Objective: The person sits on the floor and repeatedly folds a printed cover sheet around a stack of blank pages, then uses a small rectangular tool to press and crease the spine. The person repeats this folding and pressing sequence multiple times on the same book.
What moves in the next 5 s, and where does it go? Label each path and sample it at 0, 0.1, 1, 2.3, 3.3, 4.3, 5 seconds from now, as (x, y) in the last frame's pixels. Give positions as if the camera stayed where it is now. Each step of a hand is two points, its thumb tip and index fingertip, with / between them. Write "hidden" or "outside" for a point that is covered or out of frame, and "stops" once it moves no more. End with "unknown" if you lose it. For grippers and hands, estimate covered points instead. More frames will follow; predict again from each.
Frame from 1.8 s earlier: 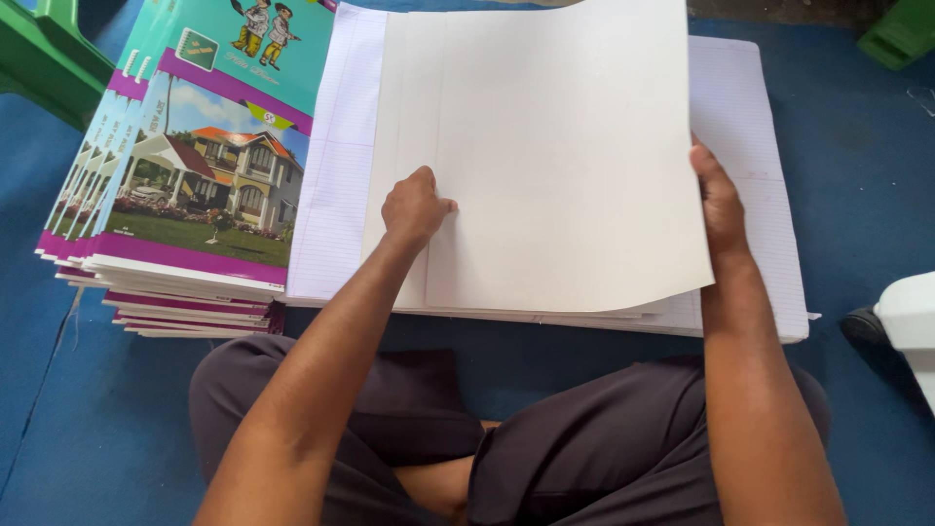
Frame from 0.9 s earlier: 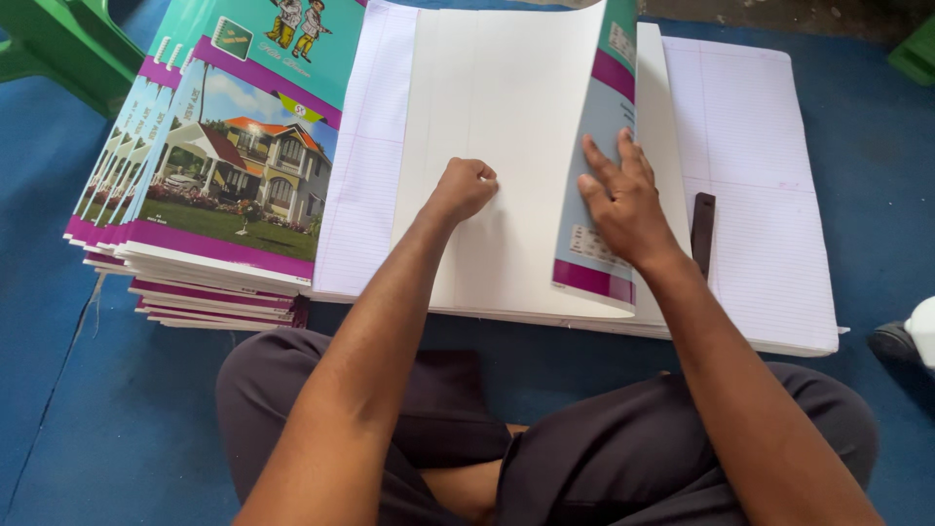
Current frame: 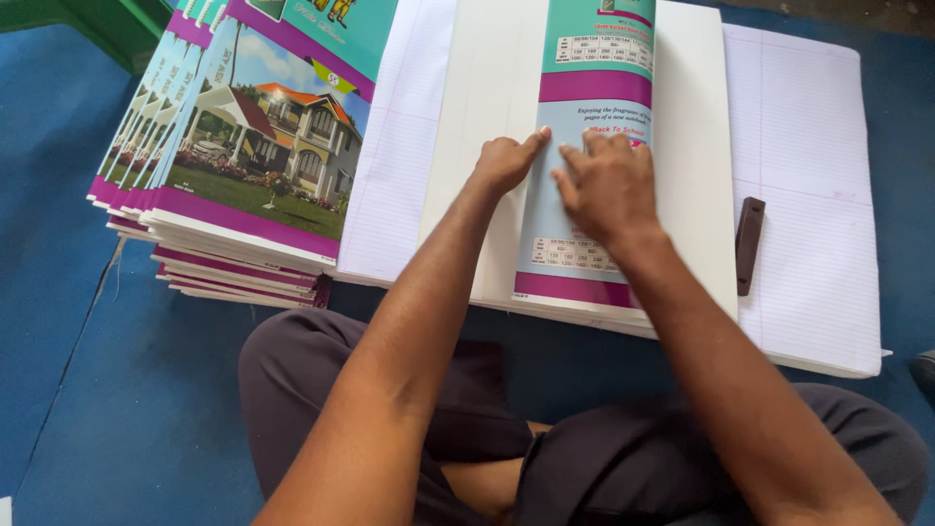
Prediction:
left hand: (549, 130)/(521, 161) (549, 130)/(521, 161) (531, 144)/(512, 159) (509, 153)/(509, 149) (523, 149)/(527, 147) (548, 192)/(543, 157) (546, 187)/(560, 149)
right hand: (556, 174)/(563, 145) (577, 149)/(579, 125) (589, 126)/(614, 83) (581, 135)/(610, 92) (572, 145)/(603, 103) (569, 150)/(595, 116) (600, 135)/(611, 120)

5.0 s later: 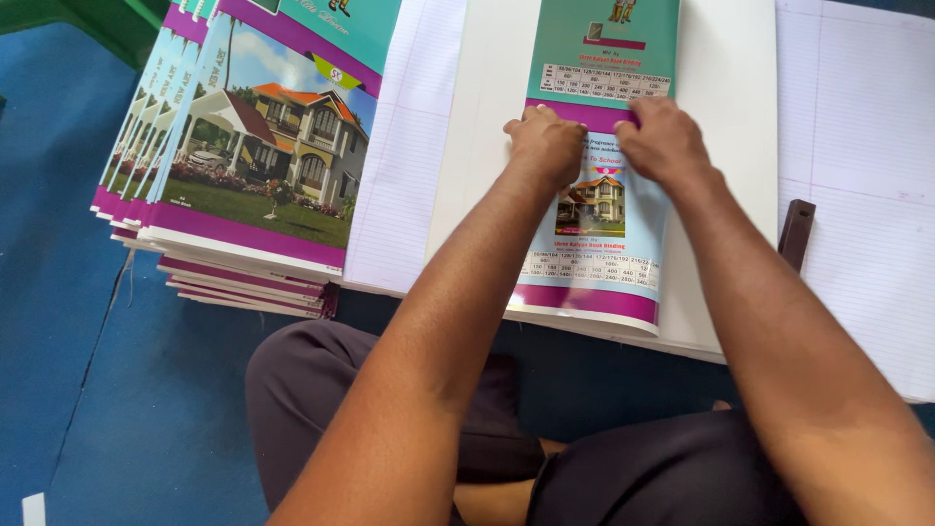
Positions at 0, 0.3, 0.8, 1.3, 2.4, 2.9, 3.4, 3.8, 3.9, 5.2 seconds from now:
small dark brown rectangular creasing tool: (793, 243) (792, 251) (789, 264) (794, 260) (645, 171) (651, 146) (649, 86) (654, 45) (656, 30) outside
left hand: (562, 181)/(577, 139) (569, 166)/(574, 137) (570, 168)/(574, 136) (559, 182)/(578, 135) (564, 170)/(574, 139) (575, 162)/(583, 133) (573, 152)/(575, 139) (572, 160)/(574, 139) (565, 171)/(572, 141) (571, 170)/(574, 141)
right hand: (621, 123)/(634, 105) (694, 135)/(700, 119) (784, 208)/(808, 210) (778, 241)/(804, 240) (668, 184)/(632, 169) (665, 160)/(635, 157) (650, 104)/(649, 111) (652, 77)/(655, 77) (656, 64)/(654, 61) outside

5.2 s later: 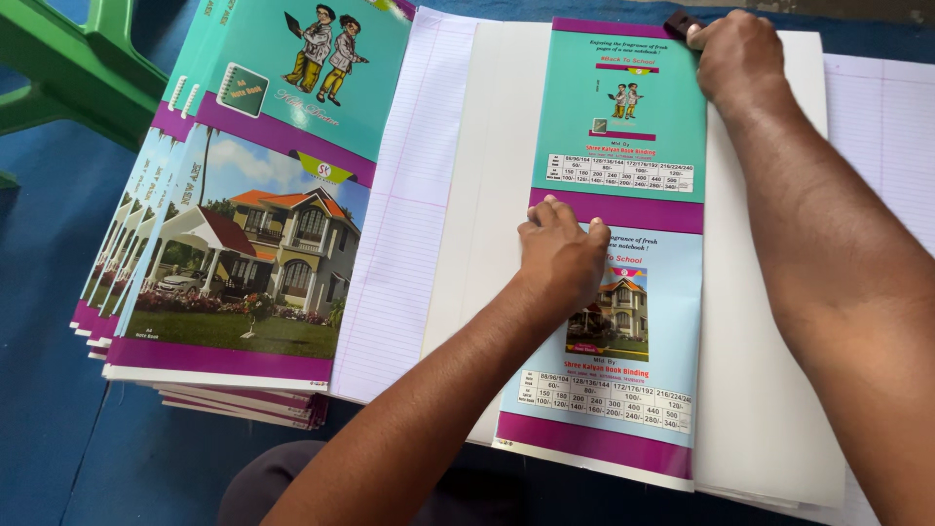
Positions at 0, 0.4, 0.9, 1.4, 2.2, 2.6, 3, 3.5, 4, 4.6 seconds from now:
printed teal and purple cover sheet: (617, 222) (617, 220) (612, 215) (611, 210) (606, 206) stops
small dark brown rectangular creasing tool: (687, 31) (692, 36) (686, 89) (681, 152) (667, 244) (663, 295) (659, 353) (648, 388) (640, 417) (645, 448)
left hand: (590, 255)/(592, 219) (593, 240)/(588, 219) (580, 244)/(598, 209) (563, 280)/(597, 205) (566, 280)/(592, 202) (566, 280)/(591, 201) (567, 277)/(592, 199) (566, 275)/(588, 197) (555, 259)/(577, 201) (572, 259)/(575, 247)
right hand: (693, 36)/(689, 36) (716, 61)/(697, 21) (708, 110)/(691, 85) (690, 170)/(680, 145) (690, 256)/(663, 228) (691, 307)/(655, 275) (680, 347)/(653, 335) (687, 392)/(651, 374) (688, 425)/(644, 398) (702, 456)/(647, 426)

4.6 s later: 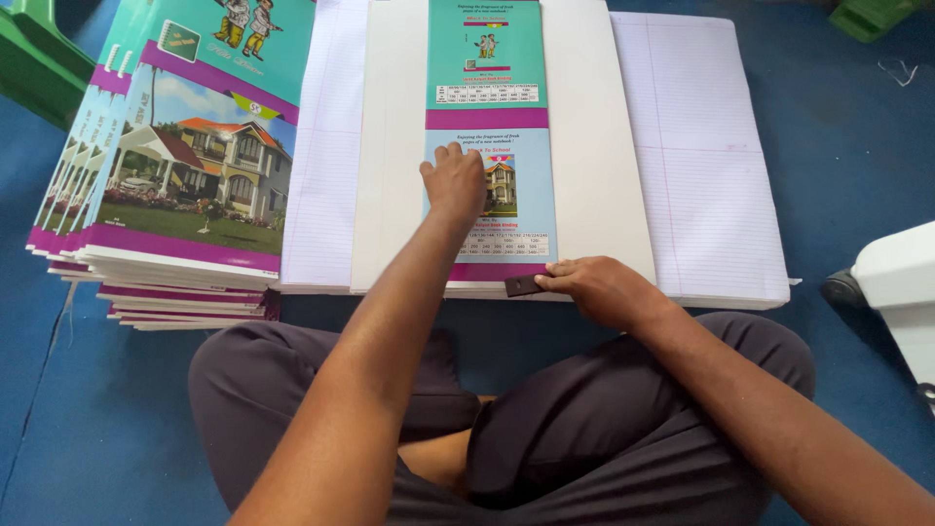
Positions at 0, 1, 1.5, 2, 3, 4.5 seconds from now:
printed teal and purple cover sheet: (488, 129) (487, 130) (488, 131) (490, 130) (488, 115) (265, 98)
small dark brown rectangular creasing tool: (536, 283) (657, 195) (675, 196) (683, 205) stops
left hand: (470, 177)/(472, 168) (552, 210)/(518, 163) (551, 207)/(519, 156) (553, 194)/(529, 156) (521, 181)/(530, 163) (224, 119)/(223, 64)
right hand: (579, 288)/(538, 277) (671, 219)/(655, 194) (668, 222)/(675, 202) (612, 207)/(632, 203) (612, 206)/(642, 194) (620, 205)/(651, 189)

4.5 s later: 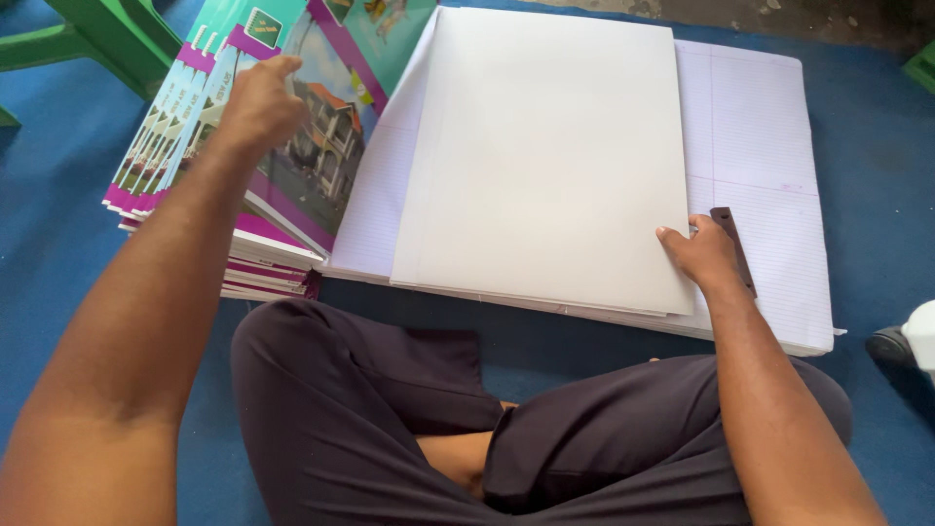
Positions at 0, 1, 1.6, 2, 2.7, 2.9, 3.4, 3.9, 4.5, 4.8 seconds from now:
printed teal and purple cover sheet: (329, 91) (297, 87) (294, 93) (287, 87) stops
printed teal and purple cover sheet: (548, 158) (548, 158) (548, 158) (548, 158) (548, 158) (548, 158) (548, 158) (552, 156) (560, 153) (568, 157)
left hand: (288, 106)/(295, 55) (253, 117)/(237, 75) (255, 128)/(235, 100) (332, 154)/(330, 116) (332, 184)/(333, 146) (333, 184)/(334, 145) (323, 177)/(337, 143) (409, 170)/(404, 151) (441, 182)/(426, 179) (446, 184)/(436, 179)
right hand: (659, 233)/(692, 221) (662, 236)/(692, 227) (663, 236)/(695, 227) (665, 236)/(700, 225) (668, 238)/(703, 231) (666, 238)/(701, 230) (668, 236)/(702, 227) (677, 221)/(690, 216) (679, 218)/(694, 205) (692, 220)/(698, 212)

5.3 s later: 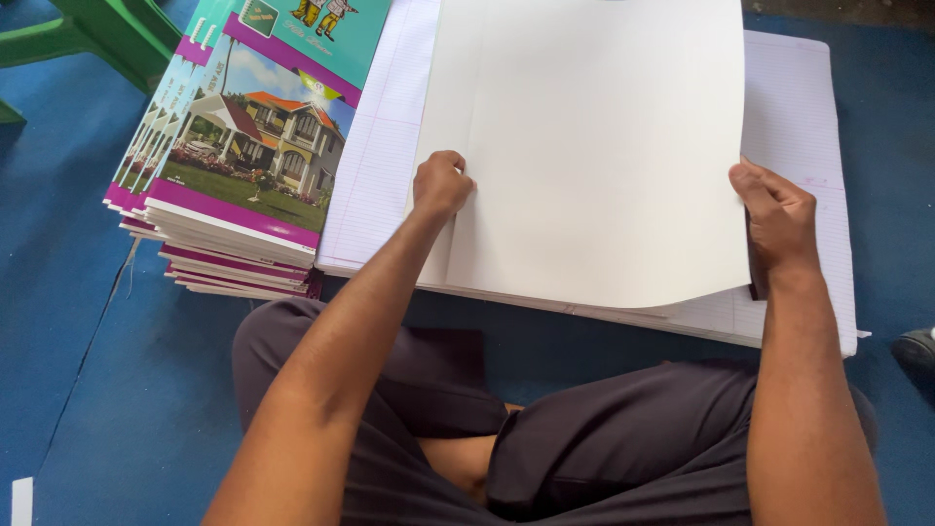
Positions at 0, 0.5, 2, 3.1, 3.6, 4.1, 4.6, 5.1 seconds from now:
printed teal and purple cover sheet: (599, 143) (586, 145) (570, 137) (567, 143) stops
left hand: (471, 183)/(462, 171) (474, 182)/(476, 181) (529, 144)/(522, 152) (515, 155)/(496, 149) (488, 150)/(490, 148) stops
right hand: (732, 172)/(727, 163) (686, 186)/(682, 150) (520, 206)/(522, 173) (562, 138)/(600, 83) (557, 143)/(595, 90) (555, 145)/(594, 91) (550, 148)/(589, 93) (547, 150)/(588, 99)

